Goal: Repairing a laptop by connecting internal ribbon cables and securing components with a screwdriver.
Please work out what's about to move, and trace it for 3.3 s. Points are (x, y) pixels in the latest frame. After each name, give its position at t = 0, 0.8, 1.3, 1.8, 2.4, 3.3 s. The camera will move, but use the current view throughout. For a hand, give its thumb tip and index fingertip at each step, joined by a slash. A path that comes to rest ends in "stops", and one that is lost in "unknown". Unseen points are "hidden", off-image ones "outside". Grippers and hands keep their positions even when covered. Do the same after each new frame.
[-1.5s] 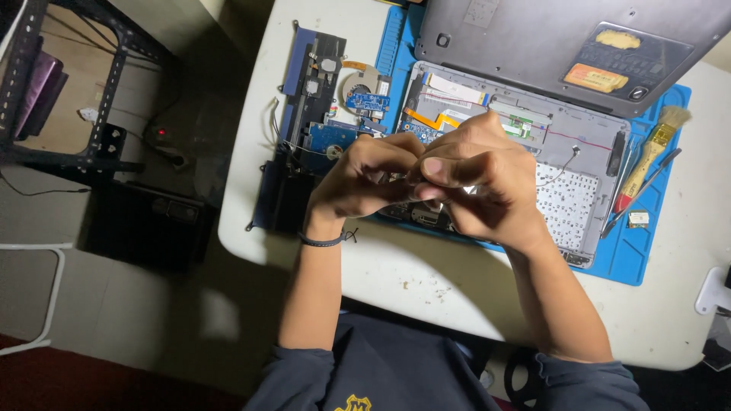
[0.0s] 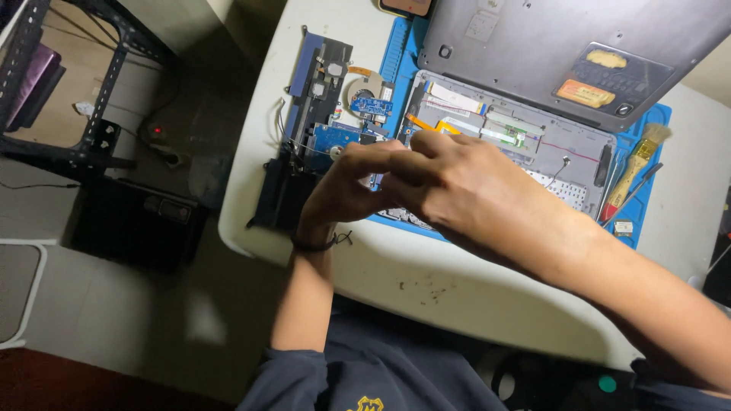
slim precision screwdriver: hidden hidden hidden (616, 156) (578, 172) (557, 175)
left hand: (418, 189)/(411, 177) (418, 197)/(418, 188) (405, 171)/(427, 160) (449, 164)/(476, 145) (460, 155)/(479, 144) (497, 145)/(503, 128)
right hand: (421, 183)/(409, 186) (448, 170)/(454, 205) (426, 180)/(429, 181) (620, 166)/(633, 169) (575, 172)/(582, 179) (564, 180)/(566, 179)

